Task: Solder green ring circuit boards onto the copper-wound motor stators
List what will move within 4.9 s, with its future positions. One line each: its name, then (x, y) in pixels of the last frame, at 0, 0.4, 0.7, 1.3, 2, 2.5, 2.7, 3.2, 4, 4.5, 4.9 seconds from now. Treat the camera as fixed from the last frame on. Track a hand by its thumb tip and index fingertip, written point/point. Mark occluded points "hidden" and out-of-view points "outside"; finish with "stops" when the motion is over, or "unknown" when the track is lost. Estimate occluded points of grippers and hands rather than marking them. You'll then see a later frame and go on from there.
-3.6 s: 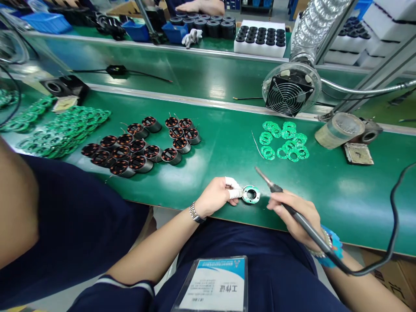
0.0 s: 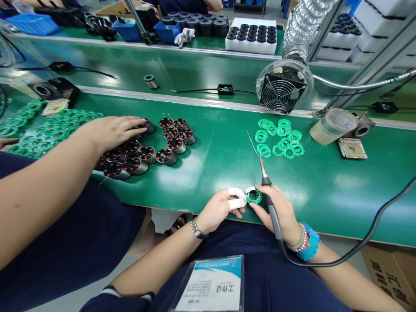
soldering iron: (270, 204) (286, 217) (301, 233) (305, 230) (310, 158) (287, 155) (284, 163) (272, 197) (269, 203) (277, 208) (308, 197)
motor stator with green ring board: (254, 196) (253, 197) (253, 195) (253, 196) (240, 123) (229, 88) (220, 86) (220, 86) (220, 86) hidden hidden
copper-wound motor stator: (188, 136) (188, 136) (188, 136) (188, 136) (188, 136) (188, 136) (188, 136) (220, 166) (242, 203) (249, 206) (242, 201)
green ring circuit board: (278, 150) (278, 150) (278, 150) (278, 150) (278, 150) (279, 148) (274, 158) (262, 193) (253, 192) (262, 192) (266, 195)
left hand: (249, 202)/(247, 203) (248, 205)/(246, 205) (246, 205)/(245, 205) (246, 204)/(245, 204) (246, 132)/(242, 114) (229, 91)/(215, 72) (203, 112)/(194, 100) (222, 172)/(225, 168) (236, 204)/(248, 194) (249, 216)/(259, 201) (245, 213)/(251, 194)
right hand: (255, 204)/(256, 189) (269, 210)/(264, 202) (278, 222)/(268, 216) (284, 222)/(274, 215) (301, 153)/(297, 147) (282, 154)/(275, 150) (279, 165)/(272, 161) (268, 199)/(259, 193) (258, 200)/(253, 192) (267, 208)/(260, 201) (296, 191)/(291, 185)

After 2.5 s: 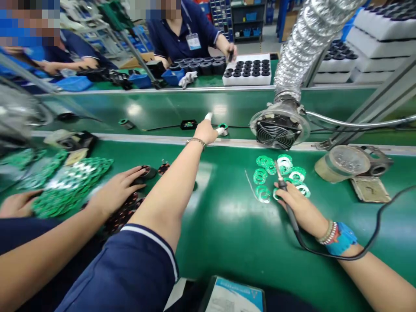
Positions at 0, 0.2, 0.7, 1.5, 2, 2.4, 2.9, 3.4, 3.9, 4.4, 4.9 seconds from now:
soldering iron: (287, 204) (284, 216) (273, 264) (266, 283) (275, 298) (315, 278) (317, 305) (315, 299) (312, 295) (312, 297) (318, 296)
motor stator with green ring board: (223, 130) (212, 135) (212, 135) (212, 135) hidden hidden hidden hidden hidden hidden hidden
copper-wound motor stator: (183, 183) (183, 183) (214, 219) (236, 277) (243, 289) (237, 273) (236, 258) (235, 256) (237, 255) stops
green ring circuit board: (278, 194) (273, 209) (260, 257) (248, 264) (257, 270) (263, 269) stops
left hand: (223, 134)/(209, 117) (194, 165)/(186, 152) (215, 228)/(218, 222) (229, 276)/(242, 266) (243, 302)/(253, 284) (239, 292)/(245, 267) (237, 270)/(242, 249) (237, 267)/(243, 248) stops
right hand: (281, 201)/(273, 197) (278, 218)/(269, 213) (268, 265)/(256, 259) (253, 276)/(246, 266) (263, 294)/(254, 286) (299, 265)/(292, 257) (292, 288)/(285, 282) (291, 286)/(284, 278) (289, 285)/(281, 275) (289, 285)/(281, 277) (295, 282)/(290, 269)

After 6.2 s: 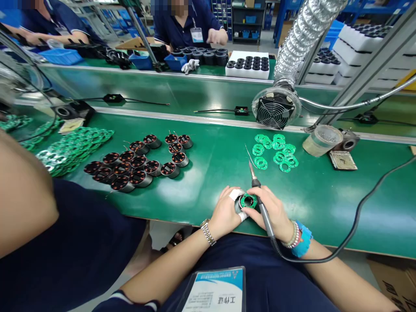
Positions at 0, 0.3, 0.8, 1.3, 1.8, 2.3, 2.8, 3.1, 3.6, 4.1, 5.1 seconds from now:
soldering iron: (261, 205) (263, 203) (262, 206) (257, 200) (281, 212) (286, 217) (266, 204) (266, 205) (266, 208) (262, 207) (289, 225)
left hand: (247, 210)/(247, 195) (241, 209)/(241, 197) (240, 200)/(237, 193) (245, 201)/(241, 204) (243, 200)/(239, 204) (242, 200)/(239, 203) (239, 201)/(239, 201) (241, 217)/(244, 215) (244, 205)/(243, 203) stops
right hand: (247, 209)/(248, 194) (246, 211)/(246, 195) (245, 211)/(244, 195) (245, 196)/(239, 190) (263, 205)/(256, 199) (266, 212)/(260, 208) (250, 206)/(244, 192) (251, 207)/(250, 192) (252, 208)/(252, 193) (249, 202)/(244, 194) (270, 219)/(261, 215)

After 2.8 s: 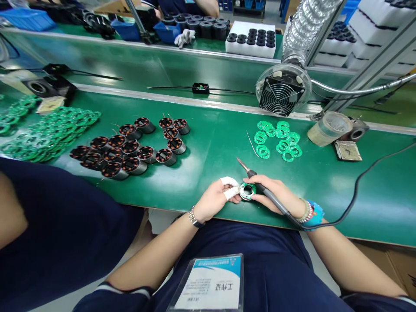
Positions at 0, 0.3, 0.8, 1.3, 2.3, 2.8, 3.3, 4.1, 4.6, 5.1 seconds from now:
soldering iron: (269, 194) (269, 195) (269, 198) (265, 197) (294, 216) (271, 197) (272, 201) (286, 205) (301, 219) (310, 213)
copper-wound motor stator: (247, 192) (250, 190) (252, 190) (248, 190) (252, 190) (254, 191) (258, 191) stops
green ring circuit board: (247, 191) (250, 189) (253, 189) (248, 187) (252, 188) (254, 189) (258, 191) stops
left hand: (241, 191)/(240, 190) (243, 206)/(245, 204) (246, 195)/(244, 193) (248, 195)/(245, 194) (247, 194)/(243, 193) (247, 192)/(243, 192) (251, 200)/(250, 199) (252, 196)/(248, 198) stops
right hand: (253, 196)/(247, 182) (253, 197)/(252, 182) (254, 198)/(255, 183) (251, 192)/(247, 184) (273, 210)/(264, 205) (260, 198)/(253, 186) (259, 199)/(258, 185) (267, 196)/(263, 190) (280, 211)/(272, 208) (291, 208)/(284, 203)

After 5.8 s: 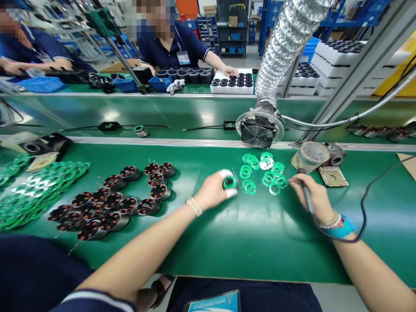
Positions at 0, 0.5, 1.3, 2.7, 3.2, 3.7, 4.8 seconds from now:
soldering iron: (307, 196) (282, 196) (262, 245) (293, 253) (290, 254) stops
copper-wound motor stator: (229, 183) (208, 123) (111, 171) stops
copper-wound motor stator: (161, 192) (175, 202) (200, 218) (227, 246) stops
green ring circuit board: (229, 181) (207, 122) (108, 169) stops
green ring circuit board: (275, 189) (270, 186) (250, 236) stops
left hand: (234, 191)/(233, 179) (214, 134)/(202, 121) (192, 227)/(200, 218) (226, 257)/(233, 238) stops
right hand: (293, 185)/(291, 176) (275, 197)/(270, 188) (255, 243)/(246, 235) (274, 248)/(268, 244) (272, 251)/(265, 247) (271, 250)/(264, 246) (272, 246)/(266, 242)

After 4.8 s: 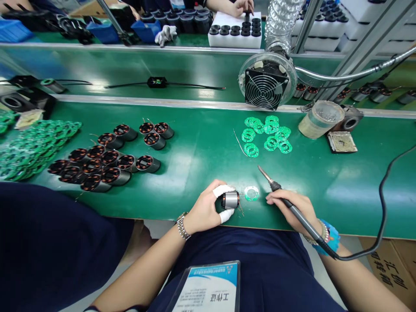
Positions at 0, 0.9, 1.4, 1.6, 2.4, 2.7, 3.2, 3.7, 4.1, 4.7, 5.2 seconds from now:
soldering iron: (291, 206) (258, 201) (252, 195) (251, 195) (244, 196) (240, 199) (273, 209) (272, 210) (261, 200) (254, 201) (241, 203)
green ring circuit board: (252, 193) (237, 195) (235, 193) (234, 193) (232, 197) (229, 196) (234, 193) (234, 192) (233, 193) (237, 197) (231, 199)
left hand: (230, 209)/(235, 192) (237, 203)/(233, 186) (233, 203)/(230, 186) (223, 196)/(225, 195) (233, 198)/(229, 195) (229, 194)/(226, 195) (228, 192)/(225, 192) (227, 191)/(224, 191) (228, 191)/(225, 191) (234, 201)/(231, 200) (231, 200)/(228, 201)
right hand: (274, 201)/(268, 197) (242, 205)/(240, 189) (237, 203)/(232, 188) (236, 203)/(231, 188) (234, 193)/(221, 191) (232, 195)/(220, 192) (252, 204)/(243, 197) (251, 205)/(241, 202) (243, 198)/(235, 190) (237, 204)/(234, 190) (234, 197)/(224, 191)

